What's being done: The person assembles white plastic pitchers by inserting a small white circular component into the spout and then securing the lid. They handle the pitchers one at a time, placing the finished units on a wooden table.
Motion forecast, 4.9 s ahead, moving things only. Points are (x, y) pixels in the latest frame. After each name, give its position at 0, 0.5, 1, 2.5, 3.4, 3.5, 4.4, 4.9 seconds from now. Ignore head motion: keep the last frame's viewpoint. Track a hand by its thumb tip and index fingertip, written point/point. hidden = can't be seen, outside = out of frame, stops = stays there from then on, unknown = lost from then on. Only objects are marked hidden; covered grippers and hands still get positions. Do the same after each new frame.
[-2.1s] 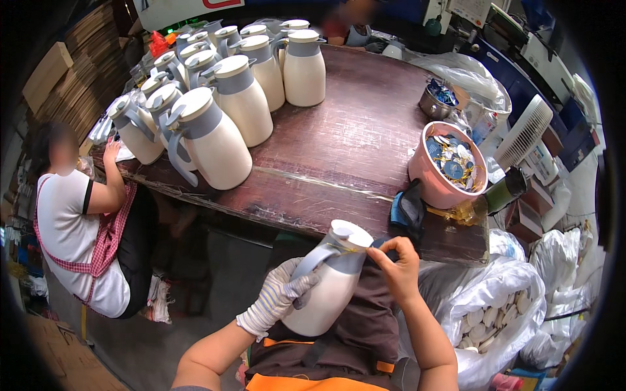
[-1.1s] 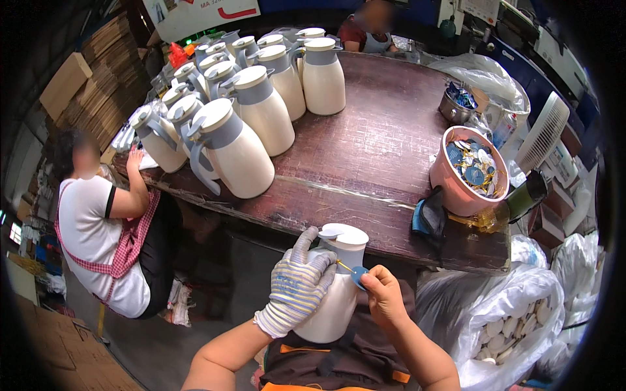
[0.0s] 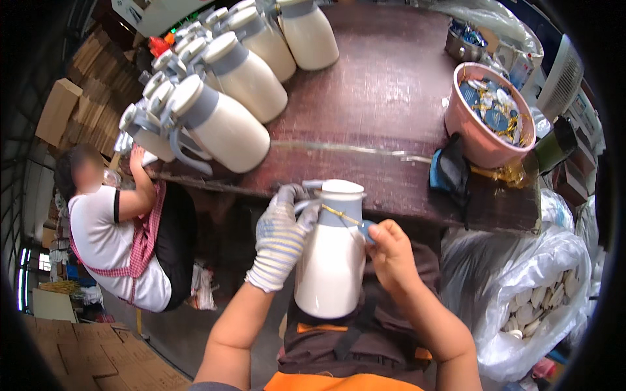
white pitcher with grey handle: (330, 254) (328, 263) (286, 154) (266, 90) stops
round blue and white tag with gold string: (368, 232) (365, 247) (208, 126) (248, 90) stops
white pitcher with grey handle: hidden hidden hidden (397, 8) (397, 8) (397, 8) (404, 19) (423, 248)
left hand: (316, 206)/(303, 199) (317, 219)/(311, 211) (221, 152)/(210, 141) (326, 134)/(313, 110) (327, 139)/(326, 133) (326, 140)/(325, 135) (330, 138)/(330, 136) (399, 241)/(422, 204)
right hand: (371, 227)/(376, 234) (369, 246)/(375, 251) (394, 255)/(397, 261) (435, 209)/(433, 208) (398, 7)/outside (391, 1)/outside (395, 1)/(411, 1) (444, 242)/(461, 226)

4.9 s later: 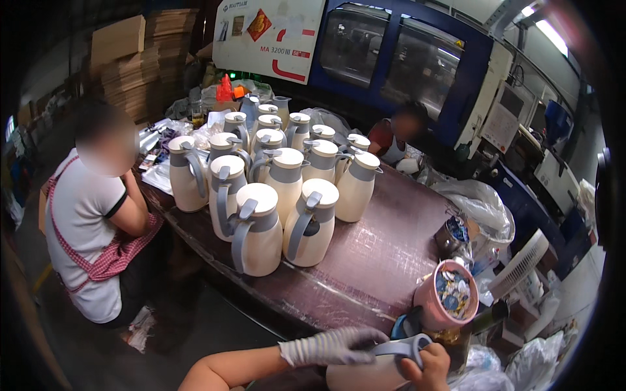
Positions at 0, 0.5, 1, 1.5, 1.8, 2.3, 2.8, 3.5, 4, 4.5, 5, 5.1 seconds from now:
white pitcher with grey handle: (374, 369) (339, 386) outside (333, 389) (330, 387) (325, 390) outside (314, 389) (290, 389) outside outside outside
white lid with grey lever: hidden hidden hidden hidden outside (376, 382) (369, 387) (362, 381) outside outside (358, 366) (358, 360)
left hand: (374, 360)/(390, 343) (344, 385)/(352, 372) outside/(357, 377) (352, 386)/(357, 373) (342, 383)/(347, 372) outside/(336, 379) outside/(331, 379) (324, 373)/(327, 361) (324, 357)/(328, 350) (316, 360)/(319, 356) outside outside
right hand: (397, 365)/(409, 357) outside outside outside outside outside/(380, 382) outside/(366, 369) (350, 386)/(362, 364) outside outside (339, 377)/(341, 355) (356, 379)/(363, 351)

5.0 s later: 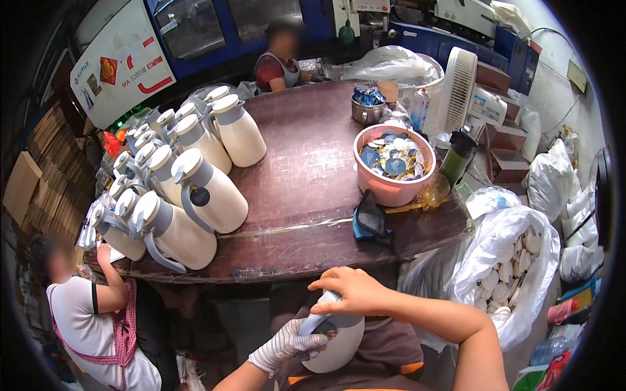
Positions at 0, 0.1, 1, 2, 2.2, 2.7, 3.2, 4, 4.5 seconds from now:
white pitcher with grey handle: (335, 337) (331, 330) (329, 310) (324, 306) (326, 306) (325, 309) (319, 310) (326, 308) (317, 325)
white lid with grey lever: (335, 291) (327, 285) (324, 262) (315, 261) (318, 259) (318, 260) (313, 260) (319, 261) (321, 282)
round blue and white tag with gold string: hidden hidden hidden hidden (404, 158) (347, 301) (285, 296) (308, 309) (360, 280)
left hand: (326, 338)/(332, 333) (332, 332)/(337, 327) (336, 302)/(342, 294) (311, 317)/(323, 306) (310, 315)/(320, 303) (299, 303)/(305, 299) (284, 299)/(285, 296) (301, 321)/(300, 312) (299, 324)/(297, 311)
right hand: (315, 313)/(314, 287) (321, 310)/(314, 276) outside/(395, 390) (391, 167)/(412, 156) (402, 163)/(410, 154) (350, 292)/(344, 288) (345, 306)/(338, 305) (313, 327)/(299, 300) (350, 290)/(363, 284)

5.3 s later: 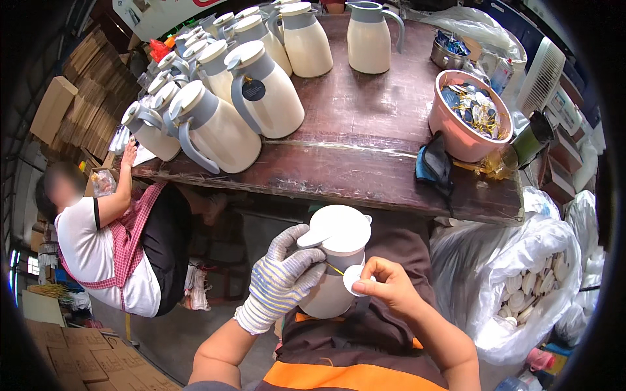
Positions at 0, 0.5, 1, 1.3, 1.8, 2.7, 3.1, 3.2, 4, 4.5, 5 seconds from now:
white pitcher with grey handle: (333, 272) (337, 275) (337, 274) (337, 273) (337, 274) (337, 266) (336, 262) (335, 264) (264, 139) (270, 107) (270, 107)
white lid with grey lever: (339, 229) (347, 234) (341, 232) (341, 232) (342, 234) (333, 224) (329, 218) (330, 221) (235, 102) (248, 65) (248, 65)
round blue and white tag with gold string: (357, 280) (347, 304) (369, 268) (374, 264) (368, 276) (331, 298) (353, 292) (353, 280) hidden hidden hidden
left hand: (322, 270)/(321, 253) (321, 272)/(322, 259) (315, 267)/(317, 255) (313, 267)/(314, 255) (320, 272)/(320, 259) (309, 260)/(308, 250) (310, 255)/(306, 243) (312, 255)/(303, 239) (235, 137)/(218, 127) (305, 186)/(299, 165) (308, 162)/(294, 140)
right hand: (356, 286)/(365, 283) (349, 310)/(361, 303) (372, 269)/(380, 270) (382, 262)/(387, 265) (379, 280)/(384, 278) (329, 313)/(340, 309) (348, 307)/(362, 303) (349, 296)/(362, 291) (377, 281)/(379, 277) (398, 220)/(398, 218) (417, 111)/(417, 103)

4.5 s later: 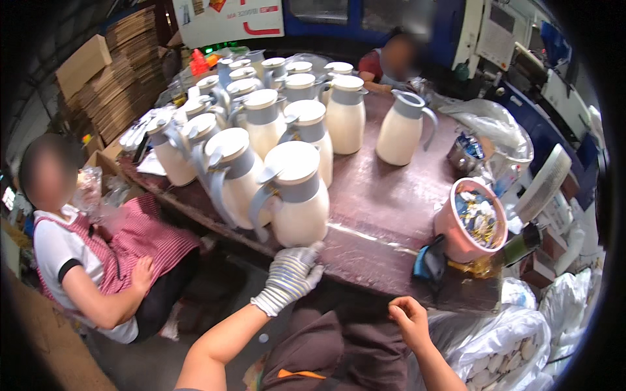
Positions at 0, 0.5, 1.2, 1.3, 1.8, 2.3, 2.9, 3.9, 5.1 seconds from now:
white pitcher with grey handle: (401, 129) (401, 129) (401, 129) (401, 129) (399, 130) (401, 138) (403, 177) (357, 286) (357, 336)
left hand: (316, 263)/(316, 244) (320, 239)/(313, 216) (322, 244)/(319, 228) (323, 243)/(320, 229) (323, 242)/(320, 231) (322, 242)/(319, 231) (324, 240)/(321, 229) (334, 301)/(330, 276) (343, 336)/(344, 323)
right hand: (391, 307)/(391, 305) (429, 213)/(430, 205) (436, 143)/(447, 129) (435, 143)/(445, 131) (430, 138)/(437, 129) (407, 156)/(409, 158) (375, 203)/(377, 202) (325, 327)/(328, 316) (466, 326)/(466, 322)

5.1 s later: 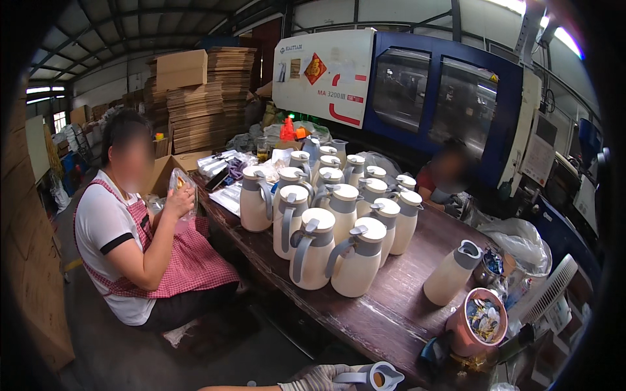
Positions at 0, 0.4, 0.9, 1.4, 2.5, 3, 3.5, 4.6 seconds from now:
white pitcher with grey handle: (364, 383) (372, 387) (368, 387) outside (353, 388) outside outside outside
white lid with grey lever: hidden hidden hidden outside (395, 386) outside (402, 373) outside
left hand: (350, 384)/(354, 374) (357, 389)/(364, 378) (357, 388)/(366, 376) outside/(358, 381) outside/(362, 381) (366, 370)/(371, 361) outside/(366, 390) (363, 371)/(371, 361)
right hand: outside outside outside outside outside/(398, 369) outside/(352, 385) (392, 370)/(400, 363) outside/(333, 387)

